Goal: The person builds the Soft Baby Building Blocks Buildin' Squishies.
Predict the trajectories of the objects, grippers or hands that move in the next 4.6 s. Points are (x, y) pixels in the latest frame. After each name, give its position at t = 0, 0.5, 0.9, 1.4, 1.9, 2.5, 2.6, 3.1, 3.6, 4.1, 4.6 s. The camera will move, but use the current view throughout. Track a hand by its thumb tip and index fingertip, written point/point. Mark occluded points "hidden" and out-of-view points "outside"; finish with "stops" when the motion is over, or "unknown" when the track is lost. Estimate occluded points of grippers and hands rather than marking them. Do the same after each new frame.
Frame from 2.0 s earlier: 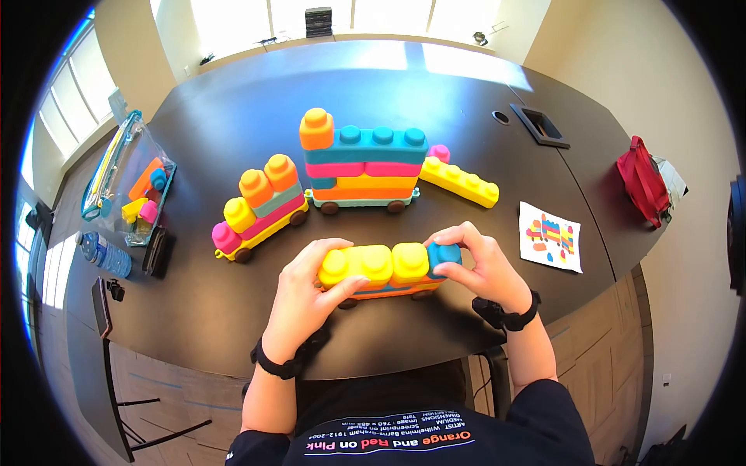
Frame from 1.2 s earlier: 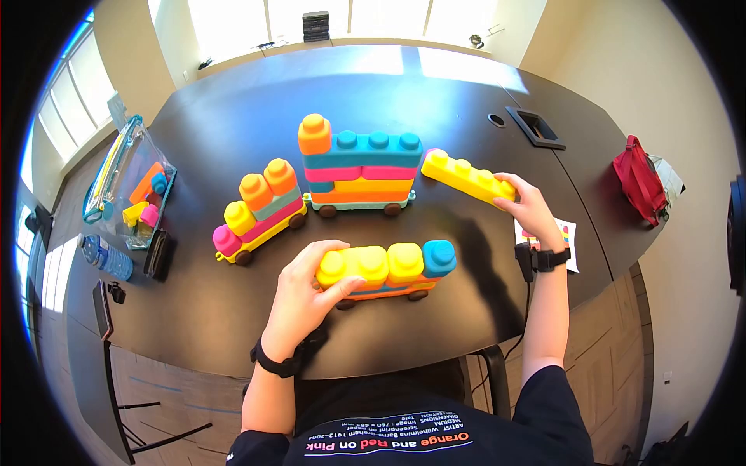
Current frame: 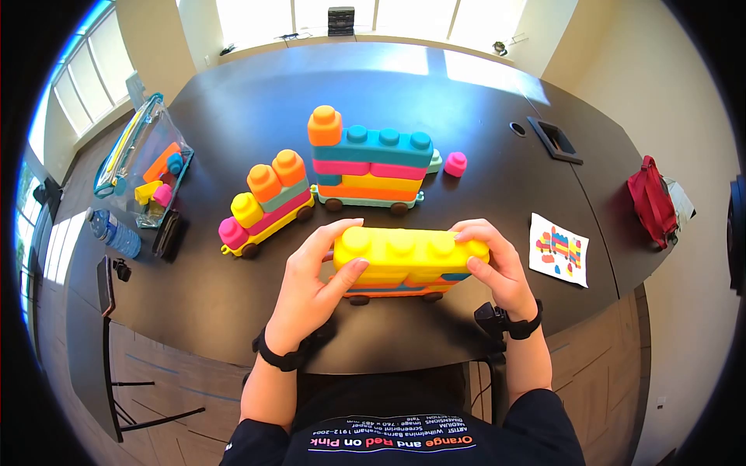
long yellow four-stud block: (410, 249) (412, 253) (413, 251) (396, 258) (396, 258) (396, 258) (396, 258) (396, 258) (396, 258) (396, 258) (401, 265)
mint green two-stud block: (435, 161) (435, 161) (435, 161) (433, 160) (450, 117) (413, 231) stops
pink single-stud block: (456, 164) (456, 164) (456, 164) (456, 164) (456, 164) (456, 164) (456, 164) (456, 164) (456, 164) (484, 229) (477, 234)
right hand: (466, 260)/(457, 237) (463, 262)/(453, 238) (468, 242)/(450, 211) (432, 159)/(427, 144) (460, 126)/(467, 118) (437, 234)/(431, 202) (437, 237)/(432, 204) (457, 177)/(443, 161) (454, 167)/(455, 148) (489, 250)/(482, 198) (456, 263)/(467, 200)

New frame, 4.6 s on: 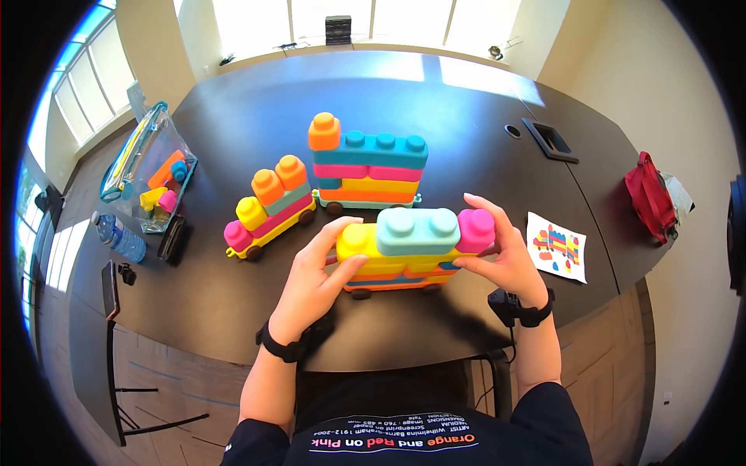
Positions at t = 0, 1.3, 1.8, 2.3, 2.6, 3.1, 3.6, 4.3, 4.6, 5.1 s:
long yellow four-stud block: (402, 256) (482, 185) stops
mint green two-stud block: (417, 231) (503, 167) (500, 158) stops
pink single-stud block: (474, 230) (539, 187) (534, 179) (532, 187) stops
block train car with orange base: (401, 270) (475, 206) stops
stepped block train car with yellow base: (273, 213) (278, 207) (284, 209) (290, 205) (279, 214) stops
left hand: (361, 256)/(358, 217) (261, 201)/(262, 164) (268, 204)/(270, 168) (277, 203)/(275, 165) (218, 210)/(186, 179) (84, 358)/(72, 350) (86, 388)/(81, 388) (89, 386)/(83, 390) stops
right hand: (456, 257)/(464, 198) (513, 203)/(525, 177) (509, 196)/(521, 172) (505, 204)/(521, 177) (563, 212)/(577, 186) (653, 299)/(654, 293) (660, 329)/(664, 322) (655, 334)/(658, 335) (655, 329)/(660, 330) (653, 326)/(660, 327)

